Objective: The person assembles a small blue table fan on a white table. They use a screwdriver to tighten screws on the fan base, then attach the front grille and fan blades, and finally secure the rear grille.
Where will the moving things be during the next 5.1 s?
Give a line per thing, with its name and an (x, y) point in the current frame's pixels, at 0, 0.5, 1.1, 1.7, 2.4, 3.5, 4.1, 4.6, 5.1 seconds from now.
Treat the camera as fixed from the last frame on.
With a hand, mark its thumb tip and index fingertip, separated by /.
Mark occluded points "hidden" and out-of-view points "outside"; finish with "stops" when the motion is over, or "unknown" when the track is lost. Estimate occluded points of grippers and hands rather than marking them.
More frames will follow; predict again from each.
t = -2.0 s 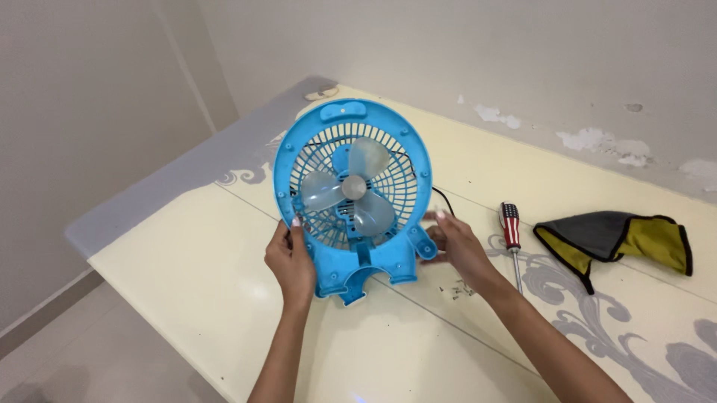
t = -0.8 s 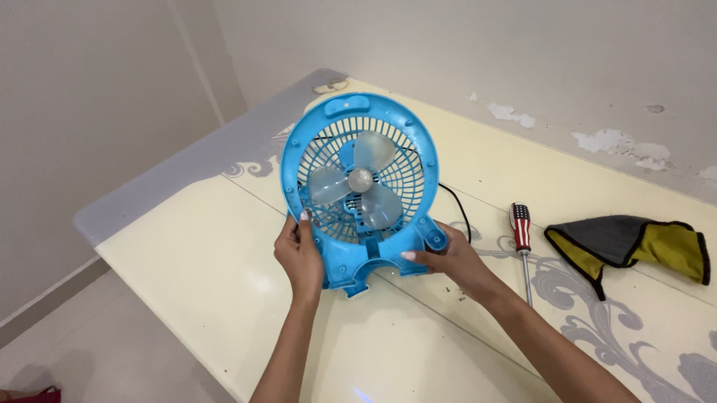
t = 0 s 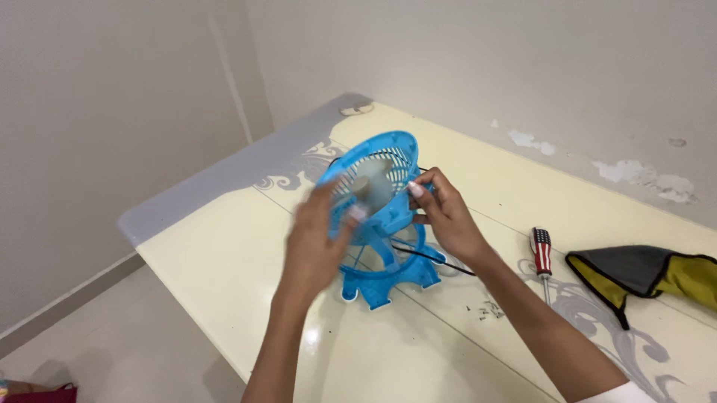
blue table fan body: (372, 190) (370, 220) (373, 210) (377, 203) (379, 214) (370, 217) (381, 210) (394, 225) (389, 222)
left hand: (356, 216)/(334, 183) (364, 206)/(357, 187) (352, 160)/(350, 163) (353, 136)/(348, 156) (367, 155)/(364, 159) (288, 164)/(307, 182) (279, 184)/(302, 188) (300, 223)/(321, 229) (300, 222)/(313, 221)
right hand: (415, 186)/(411, 190) (395, 175)/(389, 180) (389, 136)/(382, 149) (385, 121)/(382, 133) (399, 144)/(404, 162) (416, 165)/(417, 161) (428, 145)/(426, 163) (417, 162)/(420, 174) (440, 165)/(430, 167)

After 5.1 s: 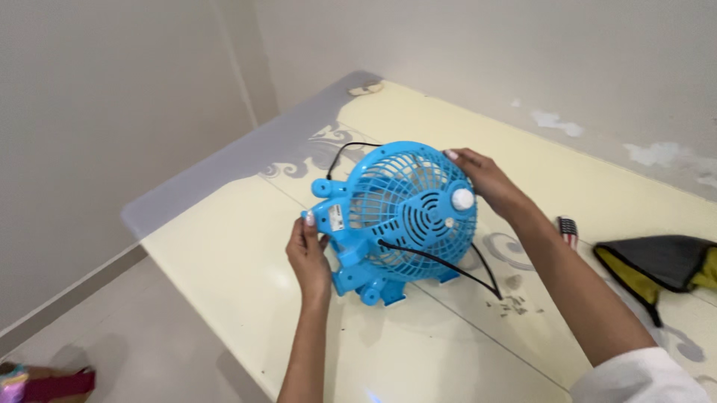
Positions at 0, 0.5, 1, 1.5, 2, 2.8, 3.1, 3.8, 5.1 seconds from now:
flag-patterned screwdriver: (569, 235) (557, 266) (558, 239) (458, 168) (415, 201) (392, 224) (387, 216) (391, 215) (397, 231)
left hand: (308, 217)/(321, 215) (308, 205)/(317, 206) (315, 204)/(322, 204) (321, 209)/(335, 210) stops
right hand: (454, 155)/(444, 158) (536, 239)/(552, 226) (544, 219)/(558, 227) (444, 164)/(440, 156) (396, 209)/(394, 197) (369, 231)/(384, 207) (383, 223)/(404, 192) (388, 219)/(409, 174) (391, 234)/(402, 195)

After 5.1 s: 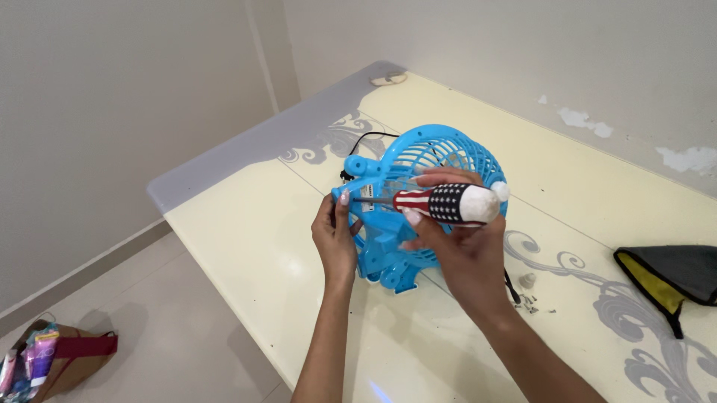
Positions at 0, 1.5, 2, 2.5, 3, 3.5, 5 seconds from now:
flag-patterned screwdriver: (425, 203) (429, 205) (433, 215) (435, 214) (429, 225) (432, 224) (422, 232)
right hand: (411, 213)/(425, 176) (418, 217)/(430, 186) (415, 228)/(425, 195) (414, 223)/(438, 190) (403, 227)/(421, 205) (408, 229)/(428, 211) (397, 242)/(404, 212)

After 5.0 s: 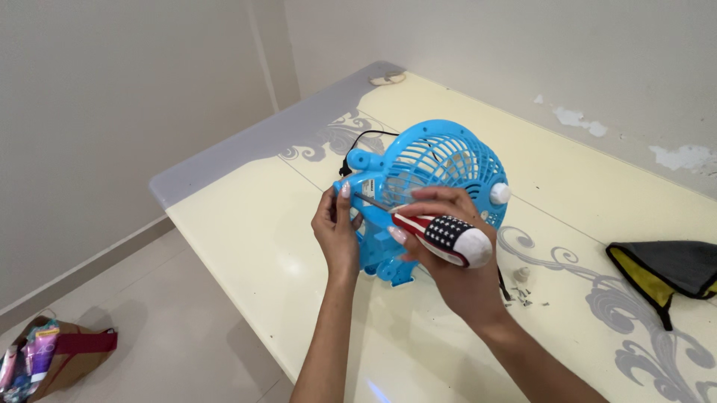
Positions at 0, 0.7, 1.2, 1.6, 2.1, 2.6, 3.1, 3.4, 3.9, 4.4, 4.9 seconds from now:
blue table fan body: (427, 196) (431, 195) (433, 193) (433, 194) (430, 195) (433, 195) (438, 194) (440, 196) (436, 195) (436, 196) (446, 201)
flag-patterned screwdriver: (422, 226) (430, 217) (434, 215) (432, 222) (435, 219) (440, 219) (420, 222) (419, 224) (431, 225) (442, 226) (438, 223)
right hand: (398, 236)/(405, 207) (411, 225)/(429, 202) (417, 225)/(448, 197) (414, 234)/(427, 210) (419, 231)/(428, 208) (425, 231)/(435, 206) (396, 236)/(421, 207) (405, 238)/(409, 209) (413, 237)/(425, 210) (429, 237)/(444, 214) (423, 235)/(440, 209)

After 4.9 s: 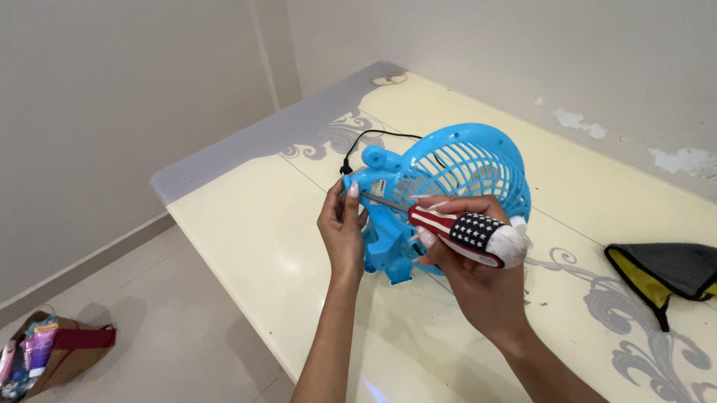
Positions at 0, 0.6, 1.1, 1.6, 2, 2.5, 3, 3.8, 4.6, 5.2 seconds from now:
blue table fan body: (447, 200) (439, 196) (432, 196) (433, 197) (427, 195) stops
flag-patterned screwdriver: (440, 223) (441, 223) (425, 224) (412, 220) (415, 222) (419, 204) (425, 201) (427, 208) (426, 201) (455, 195)
left hand: (353, 187)/(353, 179) (350, 186)/(349, 181) (351, 188)/(349, 183) (353, 191)/(351, 187) (349, 193)/(347, 189) stops
right hand: (425, 235)/(442, 209) (425, 236)/(442, 209) (410, 238)/(423, 213) (395, 233)/(410, 202) (392, 232)/(417, 205) (402, 219)/(425, 184) (420, 215)/(434, 179) (420, 220)/(437, 190) (427, 208)/(440, 182) (458, 191)/(476, 160)

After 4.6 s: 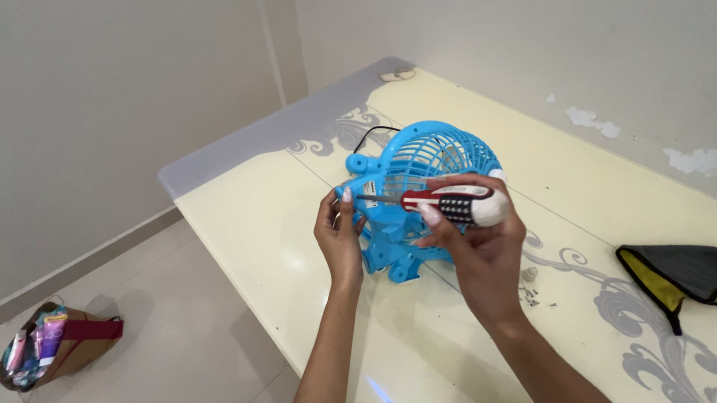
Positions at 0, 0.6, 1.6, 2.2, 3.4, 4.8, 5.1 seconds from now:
blue table fan body: (425, 196) (425, 196) (431, 195) (427, 195) (401, 208) (407, 214) (407, 214)
flag-patterned screwdriver: (430, 203) (460, 196) (449, 182) (483, 185) (599, 232) (577, 229) (544, 254)
left hand: (345, 193)/(348, 188) (348, 194)/(347, 189) (350, 193)/(351, 187) (347, 191)/(350, 186) (336, 192)/(322, 183) (522, 277)/(529, 260) (531, 269)/(533, 243)
right hand: (430, 209)/(445, 183) (463, 193)/(481, 161) (455, 175)/(473, 149) (495, 179)/(514, 149) (603, 217)/(616, 203) (569, 183)/(589, 194) (523, 219)/(550, 221)

